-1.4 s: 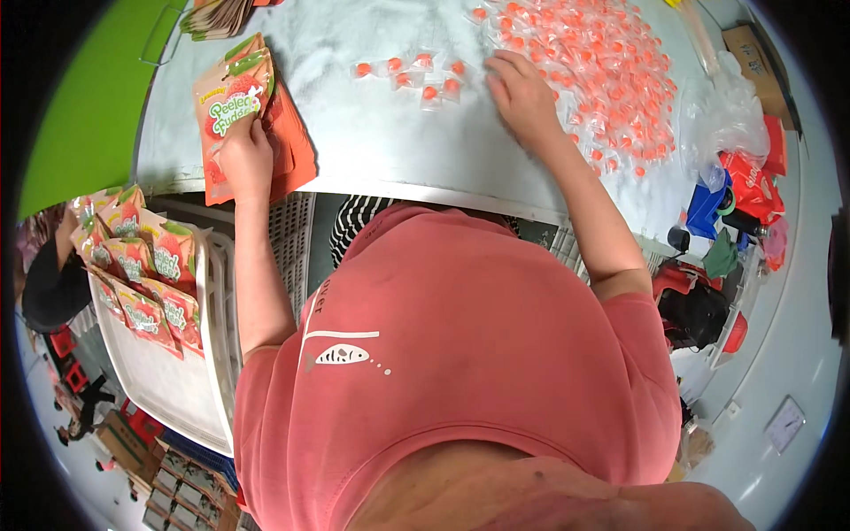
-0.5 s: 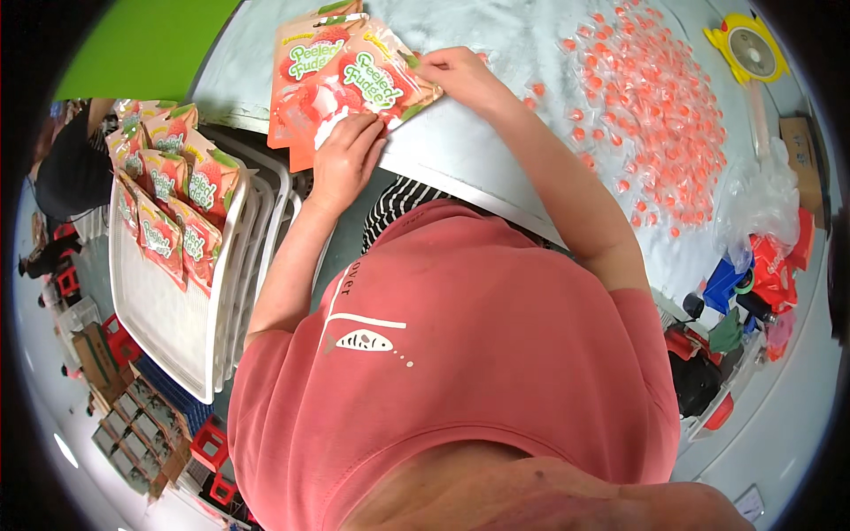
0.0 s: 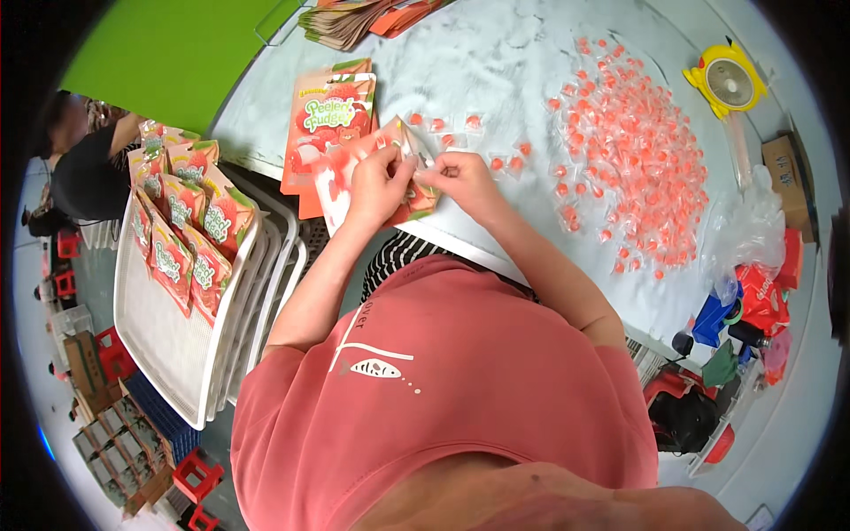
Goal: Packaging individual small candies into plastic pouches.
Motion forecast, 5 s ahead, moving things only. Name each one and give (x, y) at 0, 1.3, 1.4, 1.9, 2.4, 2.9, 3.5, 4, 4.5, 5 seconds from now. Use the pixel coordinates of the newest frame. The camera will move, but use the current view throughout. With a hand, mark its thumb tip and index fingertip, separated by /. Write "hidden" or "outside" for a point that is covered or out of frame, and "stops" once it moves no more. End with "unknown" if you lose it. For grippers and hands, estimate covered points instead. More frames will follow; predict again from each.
orange Peeled Fudge pouch: (372, 177) (396, 172) (391, 189) (399, 218) (422, 236) (442, 252) (426, 259) stops
left hand: (410, 160)/(395, 173) (449, 217)/(439, 219) (459, 226)/(447, 228) (451, 258)/(448, 204) (453, 260)/(456, 212) (439, 254)/(454, 230) (413, 247)/(414, 240) (416, 256)/(422, 248) stops
right hand: (421, 177)/(434, 187) (442, 216)/(424, 203) (448, 218)/(434, 210) (434, 231)/(417, 213) (444, 249)/(429, 241) (492, 242)/(471, 242) (529, 172)/(526, 149) (536, 166)/(535, 152) (551, 192)/(554, 184) (493, 172)/(522, 142)

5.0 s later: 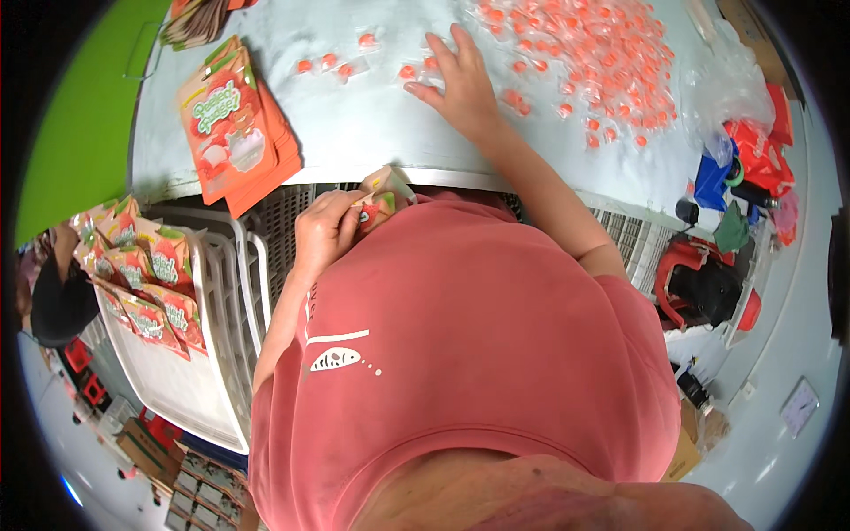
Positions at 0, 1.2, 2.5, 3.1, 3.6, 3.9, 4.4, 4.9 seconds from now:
right hand: (411, 84)/(430, 41) (525, 103)/(526, 88) (434, 53)/(428, 36) (423, 50)/(419, 38) (415, 124)/(426, 77) (412, 141)/(423, 82) (335, 104)/(338, 42) (443, 90)/(444, 61)

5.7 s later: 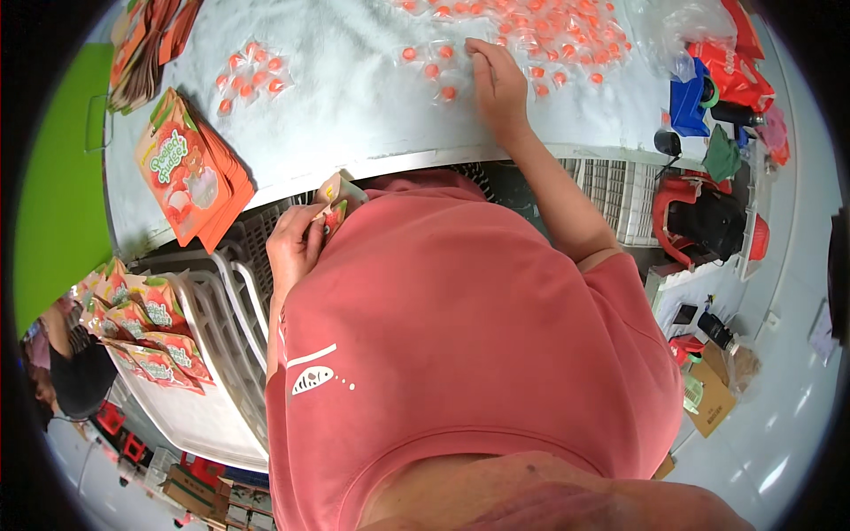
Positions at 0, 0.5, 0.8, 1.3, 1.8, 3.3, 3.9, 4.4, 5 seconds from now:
orange Peeled Fudge pouch: (336, 208) (331, 210) (334, 210) (334, 206) (335, 204) (208, 233) (198, 177) (220, 150) (226, 143)
small handful of wrapped orange candies: (433, 69) (429, 62) (338, 82) (309, 101) (309, 101) (284, 102) (280, 93) (242, 74) (233, 80)
left hand: (319, 215)/(320, 206) (311, 216)/(318, 208) (313, 214)/(319, 208) (311, 214)/(319, 207) (313, 211)/(321, 203) (191, 241)/(178, 232) (183, 183)/(177, 166) (207, 149)/(203, 133) (211, 139)/(204, 128)
right hand: (476, 60)/(471, 44) (438, 62)/(438, 40) (331, 93)/(321, 75) (480, 61)/(479, 39) (511, 89)/(514, 66) (289, 127)/(274, 104) (285, 108)/(277, 96) (237, 89)/(239, 89) (226, 92)/(231, 86)

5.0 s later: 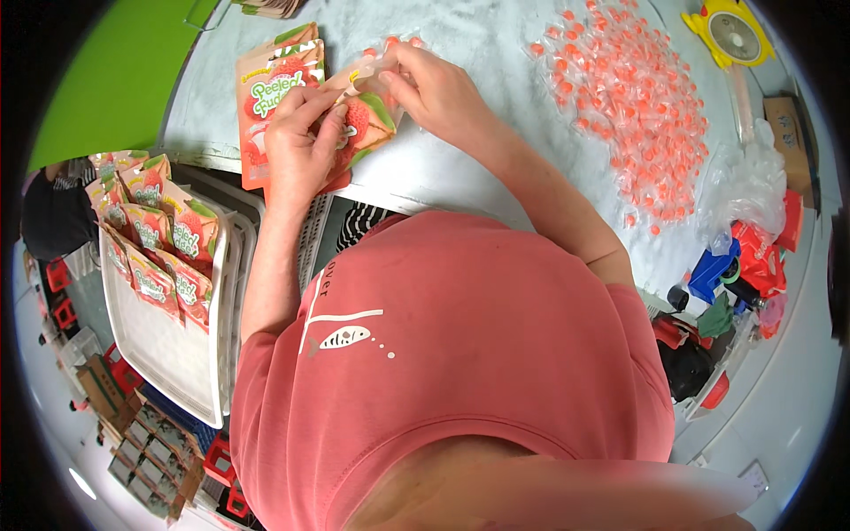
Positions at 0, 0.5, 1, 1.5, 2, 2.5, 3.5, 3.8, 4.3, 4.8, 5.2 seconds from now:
orange Peeled Fudge pouch: (355, 123) (360, 131) (371, 137) (343, 146) (286, 146) (287, 149) (334, 145) (362, 141) (371, 131) (396, 133) (396, 134)
small handful of wrapped orange candies: (396, 69) (402, 73) (410, 80) hidden hidden hidden hidden hidden hidden hidden hidden
large handful of wrapped orange candies: (394, 58) (394, 58) (394, 58) (394, 58) (382, 65) (368, 61) (449, 40) (419, 66) (437, 73) (427, 76) (421, 65)
single wrapped orange candy: hidden hidden hidden hidden hidden hidden hidden hidden hidden (463, 133) (479, 189)
left hand: (343, 110)/(342, 94) (346, 116)/(347, 94) (357, 117)/(355, 97) (331, 124)/(332, 108) (256, 158)/(245, 139) (263, 161)/(253, 138) (307, 141)/(302, 119) (343, 124)/(341, 100) (347, 113)/(345, 96) (383, 115)/(383, 98) (387, 112)/(386, 93)
right hand: (386, 77)/(390, 72) (376, 64)/(381, 66) (409, 28)/(397, 33) (357, 154)/(343, 69) (368, 104)/(363, 43) (344, 98)/(338, 68) (451, 2)/(435, 9) (386, 48)/(375, 34) (412, 89)/(407, 53) (395, 45)/(414, 38) (407, 48)/(406, 35)

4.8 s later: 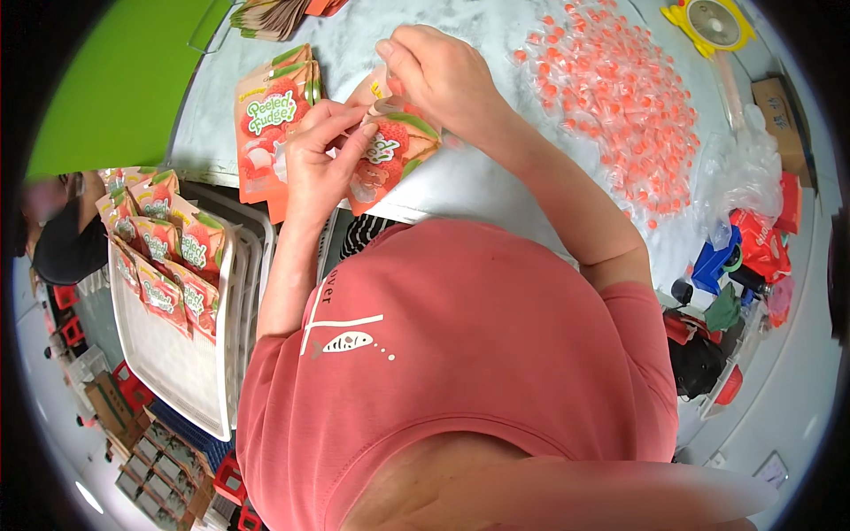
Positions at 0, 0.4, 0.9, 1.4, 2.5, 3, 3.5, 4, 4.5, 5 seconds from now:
orange Peeled Fudge pouch: (386, 143) (387, 144) (395, 148) (392, 133) (411, 153) (432, 173) (428, 174) (428, 180) (444, 189) (437, 193)
large handful of wrapped orange candies: (412, 88) (405, 79) (401, 99) (402, 117) hidden hidden hidden hidden hidden hidden
single wrapped orange candy: (449, 139) (468, 191) (468, 191) (469, 192) hidden hidden hidden hidden hidden hidden
left hand: (373, 127)/(373, 111) (377, 125)/(375, 107) (386, 135)/(385, 114) (356, 136)/(350, 117) (384, 138)/(375, 106) (426, 159)/(436, 149) (410, 162)/(424, 152) (389, 162)/(402, 166) (388, 152)/(402, 145) (426, 166)/(426, 159)
right hand: (378, 61)/(395, 54) (389, 63)/(389, 51) (397, 77)/(367, 65) (479, 185)/(471, 169) (452, 156)/(432, 144) (448, 224)/(450, 204) (450, 219)/(440, 194) (475, 192)/(480, 169) (484, 173)/(485, 131) (463, 187)/(468, 170)

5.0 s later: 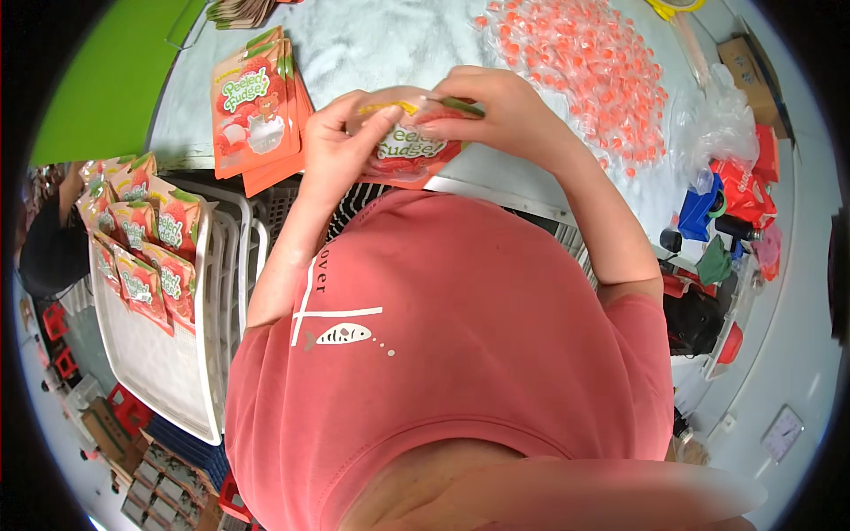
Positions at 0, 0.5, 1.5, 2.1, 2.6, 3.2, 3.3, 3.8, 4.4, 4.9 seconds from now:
orange Peeled Fudge pouch: (408, 138) (414, 147) (379, 115) (215, 231) (174, 301) (174, 290) (178, 292) (167, 315) stops
orange Peeled Fudge pouch: (250, 108) (250, 108) (250, 108) (250, 108) (250, 108) (250, 108) (250, 108) (250, 108) (255, 107) (295, 115)
left hand: (395, 111)/(394, 106) (388, 115)/(397, 117) (318, 105)/(319, 100) (174, 220)/(165, 208) (155, 300)/(155, 298) (144, 292)/(144, 293) (148, 283)/(145, 289) (178, 195)/(159, 187) (293, 97)/(270, 85) (340, 155)/(330, 120)
right hand: (433, 124)/(436, 110) (459, 136)/(468, 131) (455, 95)/(447, 84) (390, 119)/(391, 137) (406, 138)/(402, 146) (420, 128)/(413, 136) (421, 128)/(414, 137) (422, 131)/(412, 139) (426, 132)/(413, 137) (372, 84)/(369, 73)

